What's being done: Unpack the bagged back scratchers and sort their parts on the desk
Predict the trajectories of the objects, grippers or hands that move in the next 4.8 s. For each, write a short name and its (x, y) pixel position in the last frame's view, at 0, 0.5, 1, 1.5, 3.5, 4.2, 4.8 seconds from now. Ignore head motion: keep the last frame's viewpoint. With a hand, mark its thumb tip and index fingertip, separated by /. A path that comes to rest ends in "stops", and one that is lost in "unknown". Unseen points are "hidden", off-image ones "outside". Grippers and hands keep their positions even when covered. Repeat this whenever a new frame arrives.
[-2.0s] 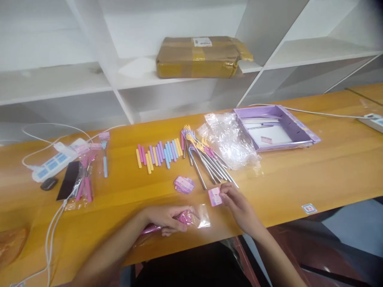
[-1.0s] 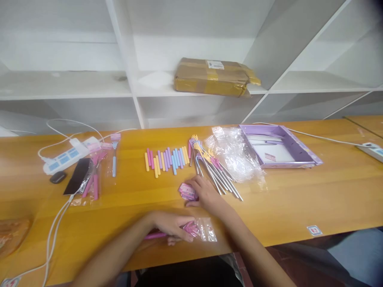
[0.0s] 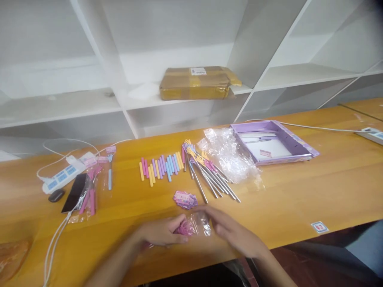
pink claw back scratcher: (180, 229) (199, 234) (196, 233) (193, 215) (246, 182) (212, 167) (217, 173)
pink handle grip: (166, 243) (186, 242) (184, 238) (182, 223) hidden (138, 166) (137, 170)
clear plastic bag: (193, 226) (217, 222) (236, 207) (239, 135) hidden hidden hidden
left hand: (189, 244)/(184, 231) (181, 257)/(183, 265) (189, 252)/(196, 262) (189, 225)/(185, 235) unknown
right hand: (203, 222)/(194, 211) (247, 205)/(257, 217) (274, 209)/(258, 181) (236, 135)/(246, 141) (228, 183)/(227, 190) (207, 164)/(211, 167) (226, 187)/(229, 191)

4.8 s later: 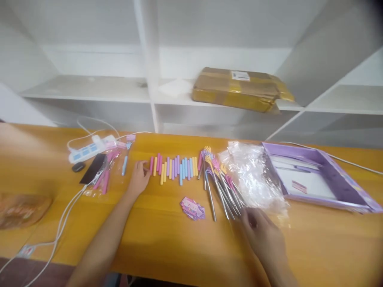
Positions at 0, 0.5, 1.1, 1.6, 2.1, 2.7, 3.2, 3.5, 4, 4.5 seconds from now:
pink claw back scratcher: (236, 194) (241, 208) stops
blue claw back scratcher: (127, 153) (126, 151) (166, 224) (180, 240) (169, 248) (166, 248) (165, 249) (166, 251) (166, 242) (169, 243)
blue handle grip: (124, 166) (136, 191) (156, 235) (153, 245) (150, 255) (148, 256) (147, 257) (147, 260) (145, 253) (149, 252)
clear plastic bag: (127, 157) (126, 151) (173, 215) (185, 236) (183, 234) (181, 236) (182, 237) (182, 237) (179, 229) (183, 229)
pink label card: (130, 138) (129, 140) (188, 200) (199, 236) (199, 232) (195, 229) (194, 229) (194, 233) (194, 221) (198, 220)
left hand: (147, 170)/(148, 163) (131, 163)/(129, 152) (145, 241)/(164, 220) (188, 246)/(189, 222) (187, 238)/(189, 237) (186, 238)/(190, 233) (187, 244)/(196, 231) (187, 243)/(195, 231) (188, 238)/(185, 230) (191, 234)/(189, 229)
right hand: (242, 211)/(244, 216) (258, 234)/(259, 242) (215, 238)/(209, 224) (191, 236)/(187, 230) (197, 231)/(195, 227) (193, 230)/(194, 219) (203, 223)/(202, 223) (197, 234)/(194, 229) (194, 224)/(197, 216) (204, 220)/(197, 216)

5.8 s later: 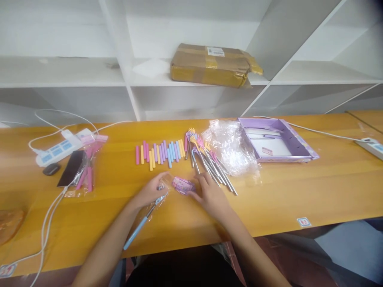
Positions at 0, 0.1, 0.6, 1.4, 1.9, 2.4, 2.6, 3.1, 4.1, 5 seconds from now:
blue claw back scratcher: (151, 210) (153, 214) (154, 215) (152, 212) (152, 210) (160, 216) (186, 206) (182, 213) hidden (183, 209)
blue handle grip: (136, 233) (137, 234) (139, 236) (138, 233) (138, 232) (145, 235) (176, 215) (170, 218) hidden (171, 213)
clear plastic bag: (157, 203) (158, 207) (159, 209) (157, 204) (157, 203) (169, 200) (195, 198) (230, 176) (225, 138) (227, 135)
left hand: (170, 190)/(170, 172) (173, 193)/(172, 175) (175, 195)/(177, 180) (171, 190)/(171, 175) (171, 188)/(171, 175) (181, 206)/(184, 194) (176, 240)/(187, 230) (174, 250)/(190, 229) unknown
right hand: (189, 189)/(192, 179) (189, 196)/(191, 182) (187, 196)/(191, 171) (189, 198)/(185, 187) (188, 197)/(178, 181) (182, 193)/(181, 188) (216, 187)/(212, 189) (257, 167)/(249, 171) (220, 150)/(235, 133) (227, 148)/(236, 135)

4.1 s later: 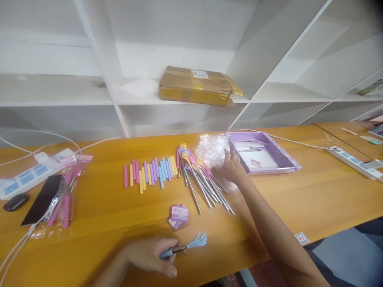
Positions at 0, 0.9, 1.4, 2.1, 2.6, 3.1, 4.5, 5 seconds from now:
blue claw back scratcher: hidden (179, 242) (186, 250) (197, 285) (237, 260) (283, 231) (212, 192) (215, 198)
blue handle grip: hidden (166, 249) hidden hidden (160, 246) (85, 201) (123, 180) (123, 180)
pink claw back scratcher: hidden hidden hidden hidden hidden hidden (60, 201) (60, 191)
pink handle grip: hidden hidden hidden hidden hidden hidden (53, 217) (86, 251)
clear plastic bag: hidden hidden hidden hidden hidden hidden (61, 203) (60, 192)
right hand: (213, 166)/(225, 148) (219, 164)/(226, 151) (201, 247)/(196, 244) outside unknown

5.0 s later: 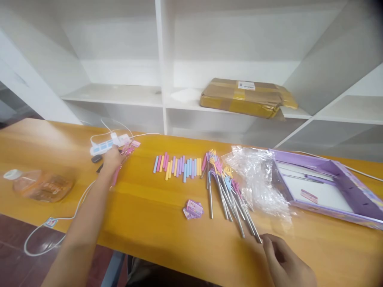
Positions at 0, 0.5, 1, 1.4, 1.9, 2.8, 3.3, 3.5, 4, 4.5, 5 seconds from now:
pink claw back scratcher: (120, 155) (167, 234) (183, 239) (181, 247) (174, 246) (182, 246) (172, 239) (162, 229) (166, 222) (153, 225) (150, 225)
pink handle grip: (125, 198) (139, 234) hidden hidden hidden hidden hidden hidden hidden hidden hidden
clear plastic bag: (120, 156) (191, 233) (188, 239) (187, 245) (181, 243) (191, 244) (179, 238) (171, 226) (175, 219) (161, 221) (157, 220)
pink label card: (126, 144) (204, 225) (198, 229) (193, 235) (189, 236) (203, 238) (211, 223) (201, 205) (202, 194) stops
left hand: (126, 152)/(120, 147) (179, 236)/(188, 230) (190, 245)/(192, 238) (184, 255)/(192, 237) (177, 253)/(188, 246) (185, 252)/(200, 236) (175, 244)/(183, 228) (164, 233)/(168, 218) (173, 225)/(174, 216) (158, 227)/(160, 221) (153, 225)/(157, 219)
right hand: (264, 239)/(260, 241) (208, 236)/(207, 221) (197, 234)/(197, 223) (194, 232)/(190, 230) (189, 232)/(186, 229) (208, 228)/(204, 229) (213, 213)/(212, 221) (199, 203)/(203, 207) (209, 203)/(205, 205) (207, 194)/(204, 190) (207, 193)/(198, 186)

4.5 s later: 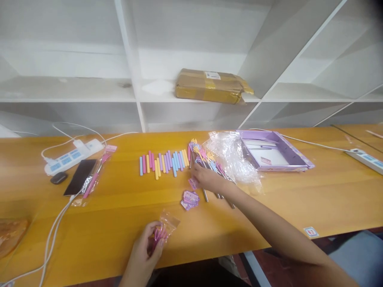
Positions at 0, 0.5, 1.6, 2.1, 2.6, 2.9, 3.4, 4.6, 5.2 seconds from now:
pink claw back scratcher: (158, 234) (155, 235) (203, 228) (209, 237) (195, 227) (196, 228) (210, 246) (210, 234) (212, 260)
pink handle grip: hidden hidden (192, 241) (202, 251) (190, 238) (190, 239) hidden (189, 230) (187, 246)
clear plastic bag: (165, 226) (161, 227) (217, 216) (240, 182) (235, 139) hidden hidden hidden hidden
pink label card: (193, 183) (194, 184) (191, 196) stops
left hand: (164, 234)/(163, 226) (158, 234)/(159, 225) (204, 251)/(196, 239) (210, 255)/(204, 268) (193, 240)/(190, 255) (196, 241)/(192, 254) (186, 243)/(189, 248) (186, 216)/(184, 227) (186, 225)/(181, 238)
right hand: (199, 183)/(195, 180) (199, 182)/(190, 177) (228, 203)/(218, 213) (253, 175)/(252, 175) (243, 131)/(248, 133) (237, 177)/(235, 180) (202, 238)/(210, 255) (193, 222)/(205, 244) (195, 241)/(203, 260)

